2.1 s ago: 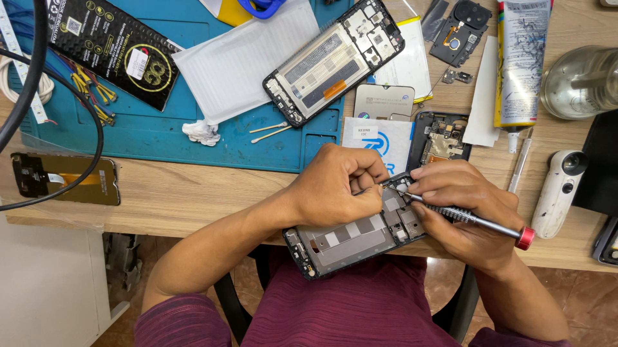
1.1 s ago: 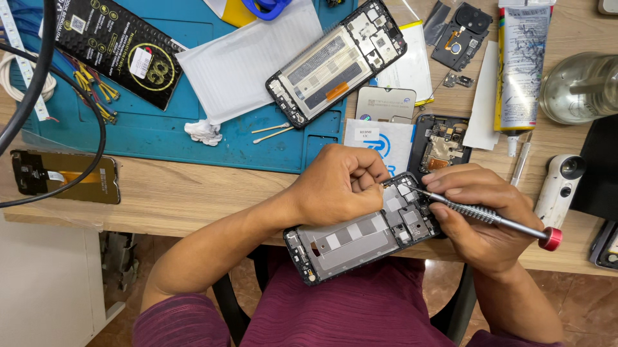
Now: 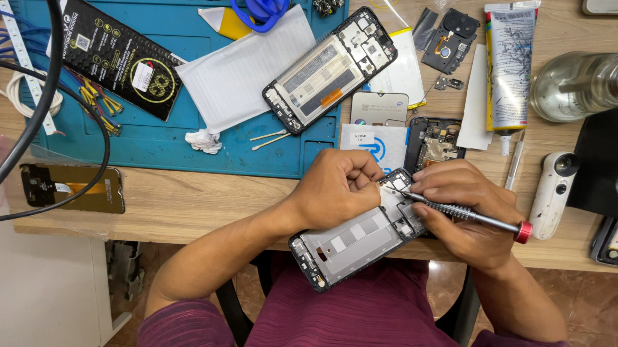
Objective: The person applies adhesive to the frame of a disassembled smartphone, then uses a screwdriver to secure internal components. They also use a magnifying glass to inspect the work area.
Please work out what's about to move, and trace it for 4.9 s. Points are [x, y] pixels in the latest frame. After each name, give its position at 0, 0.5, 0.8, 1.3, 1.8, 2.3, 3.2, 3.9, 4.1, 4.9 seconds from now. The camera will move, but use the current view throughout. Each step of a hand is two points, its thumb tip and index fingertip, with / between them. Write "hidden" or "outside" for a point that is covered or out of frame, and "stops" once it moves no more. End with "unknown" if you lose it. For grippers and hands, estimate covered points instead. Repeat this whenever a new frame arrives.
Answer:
black phone frame with gray interior: [358, 229] [358, 230] [359, 230] [379, 235] [380, 235] [382, 235] [380, 155] [379, 143] [383, 148] [398, 183]
silver screwdriver with red cap: [464, 214] [465, 212] [468, 212] [490, 210] [494, 210] [498, 210] outside [504, 218] [500, 212] [506, 176]
left hand: [372, 189]/[376, 191] [373, 189]/[375, 192] [377, 188]/[377, 190] [387, 199]/[403, 178] [387, 199]/[403, 177] [387, 199]/[403, 177] [351, 138]/[357, 106] [344, 132]/[347, 112] [349, 137]/[352, 116] [369, 170]/[376, 133]
right hand: [411, 204]/[428, 198] [411, 203]/[428, 197] [414, 201]/[431, 195] [435, 195]/[459, 189] [440, 200]/[462, 190] [444, 197]/[462, 188] [599, 192]/outside [492, 219]/[508, 211] [490, 215]/[505, 207] [508, 202]/[508, 202]

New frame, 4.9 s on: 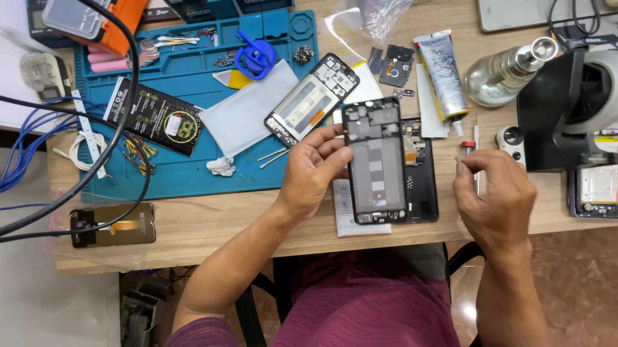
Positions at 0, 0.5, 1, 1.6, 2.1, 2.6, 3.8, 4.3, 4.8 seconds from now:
black phone frame with gray interior: [375, 161] [379, 212] [371, 209] [370, 213] [367, 215] [368, 214] [370, 220] stops
left hand: [350, 153]/[351, 128] [375, 183]/[385, 165] [373, 181]/[384, 170] [374, 185]/[387, 173] [375, 185]/[385, 173] [374, 183]/[386, 173] [379, 189]/[391, 181] stops
right hand: [465, 163]/[464, 162] [413, 169]/[408, 170] [400, 167]/[400, 163] [398, 166]/[397, 171] [391, 169]/[396, 176] [389, 169]/[396, 176] [394, 180]/[396, 176] [400, 180]/[401, 178] [395, 182]/[399, 184]

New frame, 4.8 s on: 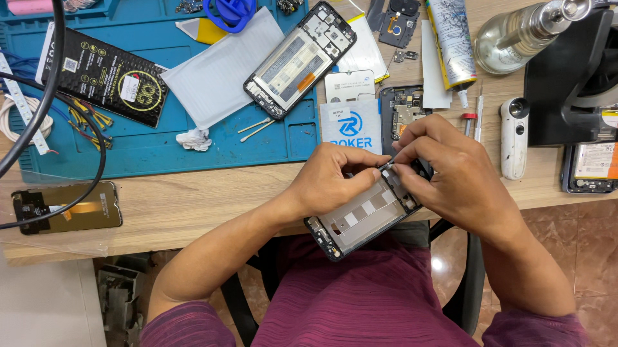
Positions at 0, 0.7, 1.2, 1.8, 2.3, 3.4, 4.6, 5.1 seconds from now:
black phone frame with gray interior: [367, 205] [367, 206] [366, 207] [364, 209] [363, 213] [365, 213] [355, 196] [354, 193]
silver screwdriver with red cap: [468, 125] [468, 125] [468, 125] [468, 125] [468, 125] [468, 125] [468, 125] [477, 149]
left hand: [378, 172]/[391, 161] [379, 173]/[392, 161] [378, 173]/[392, 163] [379, 177]/[391, 169] [374, 180]/[375, 187] [376, 178]/[384, 180] [366, 157]/[371, 159] [364, 154]/[367, 155]
right hand: [398, 163]/[402, 164] [408, 161]/[407, 164] [405, 163]/[407, 165] [399, 167]/[403, 171] [396, 172]/[398, 177] [430, 160]/[444, 155] [497, 126]/[496, 123] [457, 171]/[470, 146]

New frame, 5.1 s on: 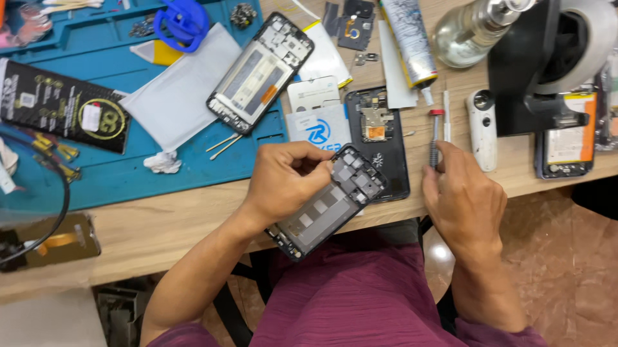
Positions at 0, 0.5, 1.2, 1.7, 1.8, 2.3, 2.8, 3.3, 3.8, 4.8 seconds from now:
silver screwdriver with red cap: [435, 150] [487, 204] [362, 169] [345, 146] [346, 146] [351, 153] [354, 155] [350, 158] [352, 161] [350, 168]
right hand: [430, 169]/[439, 142] [486, 209]/[506, 193] [368, 184]/[380, 176] [357, 175]/[369, 167] [357, 175]/[369, 167] [355, 175]/[364, 169] [358, 178]/[368, 172] [354, 179]/[364, 176] [354, 181]/[365, 176] [352, 185]/[363, 181]

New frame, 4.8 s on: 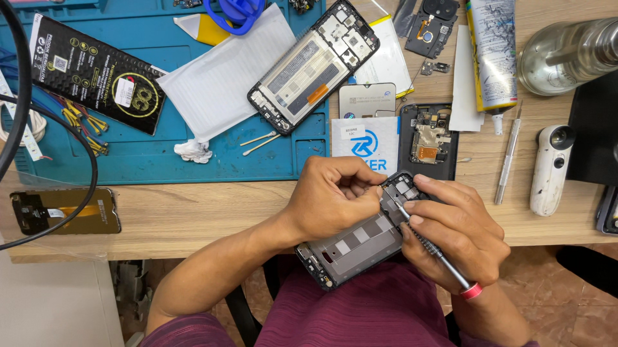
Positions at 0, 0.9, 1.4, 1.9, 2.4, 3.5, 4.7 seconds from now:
left hand: [385, 189]/[386, 188] [369, 187]/[386, 180] [385, 191]/[385, 189] [385, 193]/[383, 192] [385, 193]/[384, 194] [371, 192]/[387, 189] [382, 196]/[384, 194]

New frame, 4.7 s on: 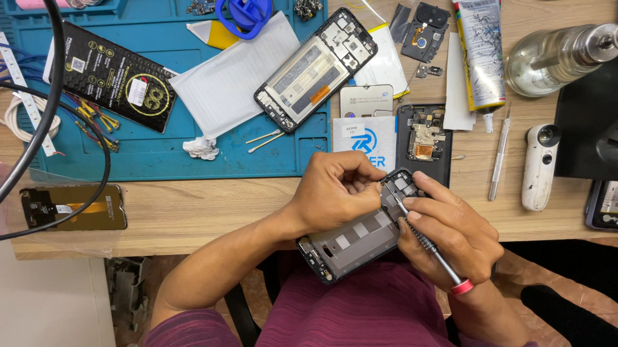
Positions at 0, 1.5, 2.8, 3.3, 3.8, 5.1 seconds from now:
black phone frame with gray interior: [364, 227] [365, 226] [360, 214] [358, 215] [354, 215] [349, 221]
silver screwdriver with red cap: [427, 242] [428, 249] [511, 173] [501, 144] stops
white handheld magnifier: [540, 167] [540, 167] [540, 167] [533, 177] [463, 181] [407, 184]
left hand: [381, 187]/[383, 185] [383, 186]/[385, 184] [365, 172]/[372, 164] [367, 175]/[369, 176] [361, 176]/[365, 175] [370, 186]/[368, 192]
right hand: [401, 220]/[413, 217] [397, 223]/[411, 221] [470, 175]/[499, 168] [519, 186]/[580, 157] [465, 194]/[478, 138] [412, 191]/[403, 161]

